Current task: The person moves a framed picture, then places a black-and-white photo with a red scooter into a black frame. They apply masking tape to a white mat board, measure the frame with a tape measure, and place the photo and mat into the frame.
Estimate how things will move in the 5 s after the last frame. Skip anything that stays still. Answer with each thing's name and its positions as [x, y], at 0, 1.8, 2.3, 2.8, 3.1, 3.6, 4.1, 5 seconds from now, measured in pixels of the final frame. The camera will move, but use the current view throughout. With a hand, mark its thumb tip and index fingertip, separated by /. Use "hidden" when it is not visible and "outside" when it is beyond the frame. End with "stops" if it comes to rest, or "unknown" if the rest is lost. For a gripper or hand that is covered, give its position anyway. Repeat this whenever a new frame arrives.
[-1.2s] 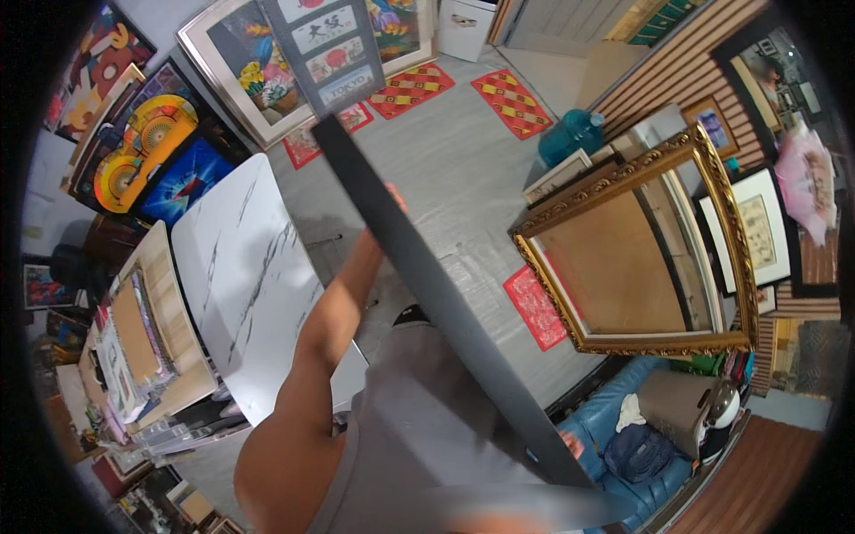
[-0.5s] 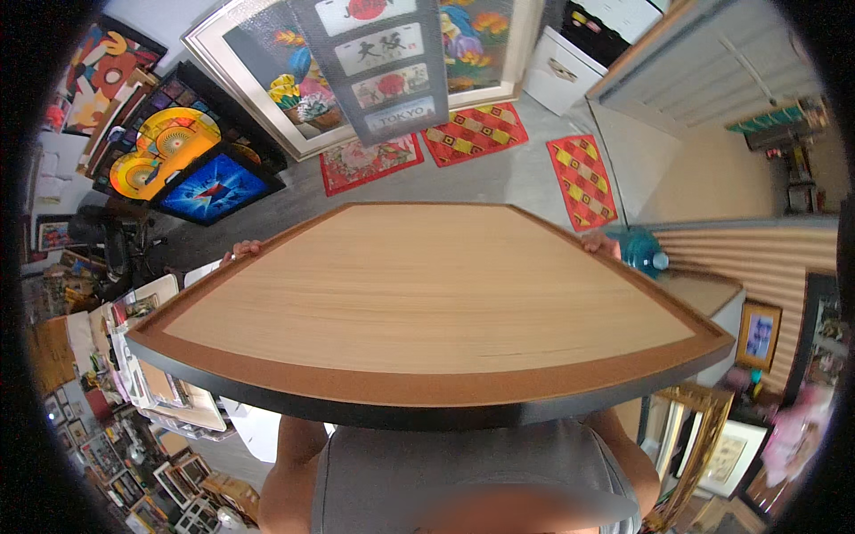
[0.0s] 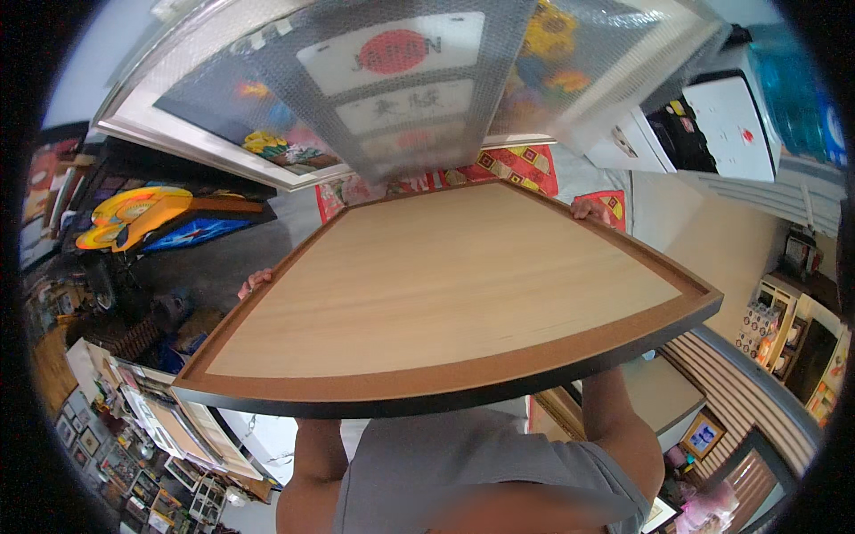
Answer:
large black-framed wedding portrait: [441, 280] [384, 80] [384, 80] [384, 80] [384, 80] [384, 80] hidden hidden
left hand: [249, 299]/[259, 293] [374, 222]/[376, 216] [411, 405]/[414, 399] [488, 440]/[493, 434] [469, 448]/[477, 445] outside outside outside
right hand: [603, 233]/[583, 235] [480, 188]/[469, 182] [489, 313]/[490, 303] [401, 419]/[402, 410] [417, 512]/[418, 506] outside outside outside

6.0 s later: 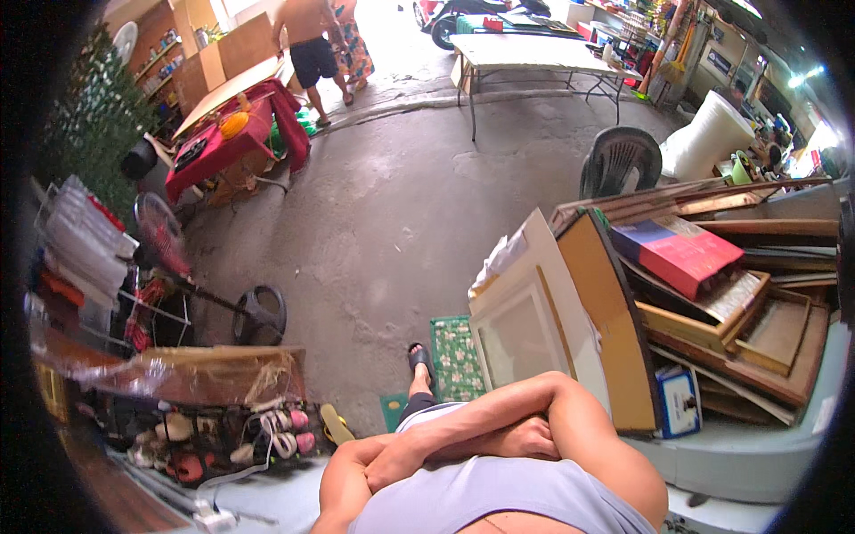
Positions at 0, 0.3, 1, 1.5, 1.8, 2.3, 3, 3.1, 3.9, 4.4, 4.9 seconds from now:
left hand: [545, 471]/[551, 466] [502, 329]/[510, 330] [482, 103]/[486, 111] [484, 84]/[487, 89] [496, 79]/[492, 81] [557, 75]/[555, 74] [550, 85]/[543, 84] [556, 99]/[551, 104] [519, 131]/[520, 136] [456, 113]/[455, 118] [391, 109]/[391, 113]
right hand: [383, 505]/[365, 511] [343, 339]/[324, 348] [400, 95]/[390, 102] [524, 137]/[523, 142] [536, 159]/[534, 163] [570, 109]/[572, 115] [582, 80]/[584, 83] [581, 81]/[584, 84] [548, 85]/[550, 87] [552, 90]/[556, 92] [491, 95]/[495, 92]

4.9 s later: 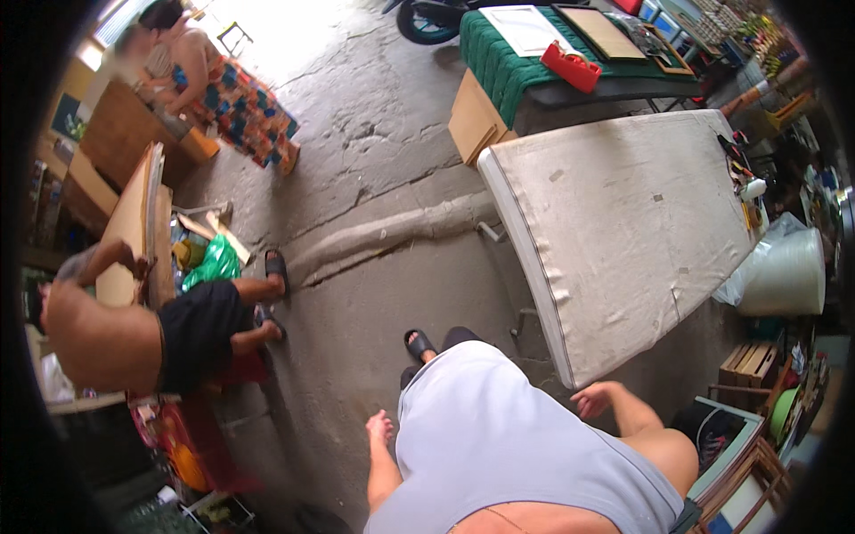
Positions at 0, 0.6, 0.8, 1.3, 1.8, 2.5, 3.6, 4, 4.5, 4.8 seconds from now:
matted black-and-white photo with red scooter: [526, 29] [526, 29] [526, 29] [526, 29] [523, 45] [532, 11] outside outside outside outside
left hand: [382, 407]/[384, 411] [327, 224]/[330, 222] [327, 194]/[330, 196] [362, 43]/[360, 49] [481, 18]/[482, 22] [496, 21]/[495, 24] outside outside outside outside
right hand: [570, 401]/[580, 408] [461, 192]/[464, 197] [470, 108]/[476, 113] [501, 64]/[501, 70] [552, 78]/[566, 90] [550, 48]/[557, 54] outside outside outside outside

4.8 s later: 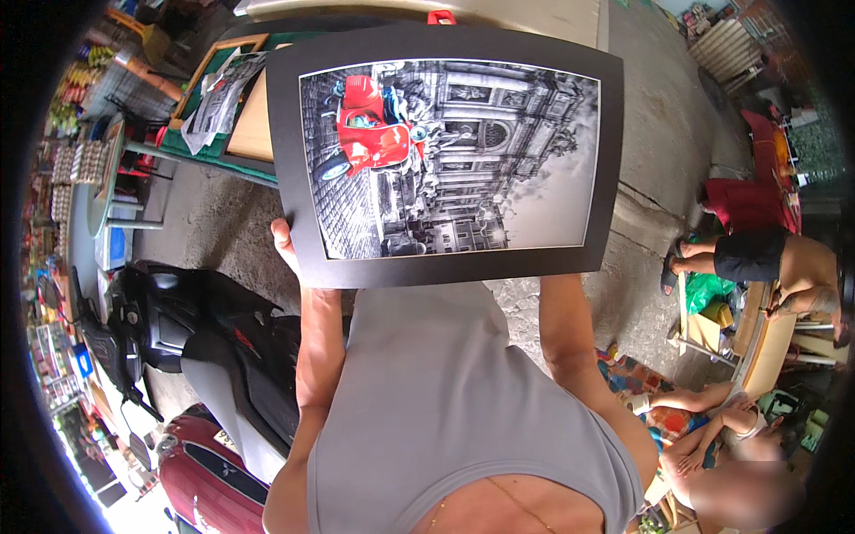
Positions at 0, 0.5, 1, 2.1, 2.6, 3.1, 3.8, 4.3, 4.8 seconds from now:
matted black-and-white photo with red scooter: [448, 160] [461, 171] [476, 170] [466, 202] [487, 179] [496, 156] [520, 123] hidden outside
left hand: [277, 232]/[312, 175] [270, 216]/[324, 168] [277, 207]/[337, 159] [359, 46]/[413, 63] [370, 19]/[431, 38] [373, 2]/[442, 18] outside unknown
right hand: [604, 156]/[570, 129] [577, 169]/[542, 148] [587, 179]/[556, 157] [579, 370]/[576, 328] [581, 374]/[583, 329] [589, 373]/[592, 326] [642, 397]/[663, 367] [752, 392]/[769, 349] [696, 338]/[702, 286]

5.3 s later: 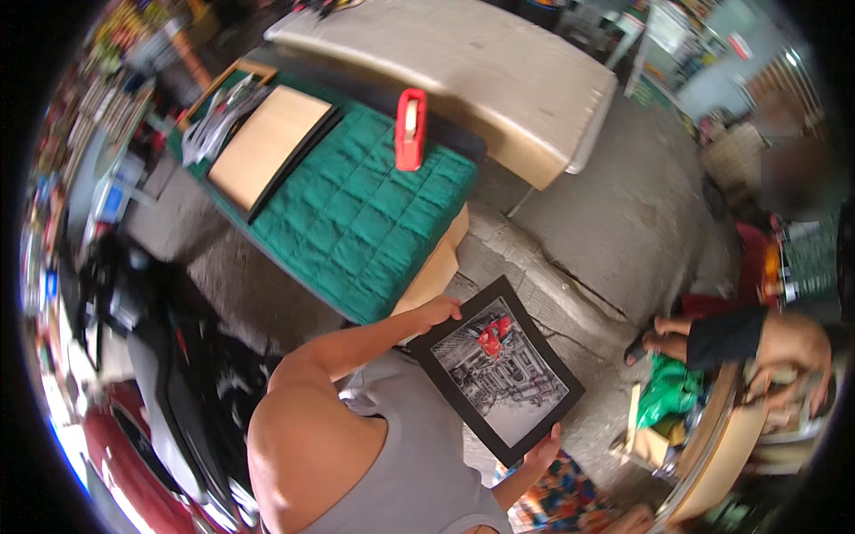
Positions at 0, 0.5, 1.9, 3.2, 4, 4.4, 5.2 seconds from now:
matted black-and-white photo with red scooter: [497, 370] [594, 301] [624, 77] [456, 51] [463, 40] stops
left hand: [460, 318]/[468, 315] [552, 258]/[553, 261] [596, 69]/[597, 71] [497, 71]/[493, 83] [477, 27]/[475, 38] [474, 35]/[478, 50] [497, 65]/[499, 68]
right hand: [558, 425]/[552, 415] [657, 336]/[643, 330] [652, 73]/[644, 76] [416, 28]/[411, 33] [442, 23]/[441, 32] [435, 29]/[429, 37] [420, 25]/[416, 26]

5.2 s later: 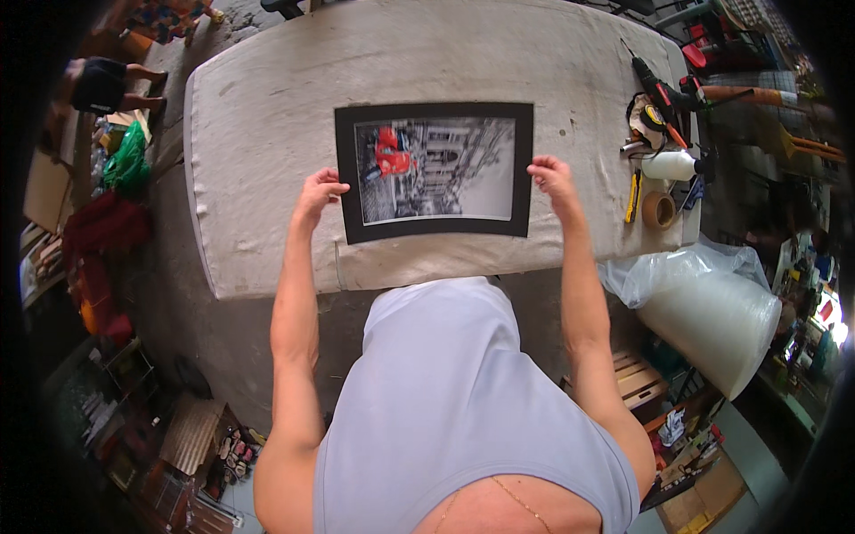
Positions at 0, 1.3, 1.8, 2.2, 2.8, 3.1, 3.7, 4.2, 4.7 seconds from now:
left hand: [348, 181]/[341, 176] [454, 196]/[453, 170] [374, 189]/[365, 175] [358, 180]/[358, 168] [361, 180]/[362, 169] [362, 180]/[362, 170] [365, 172]/[361, 169] stops

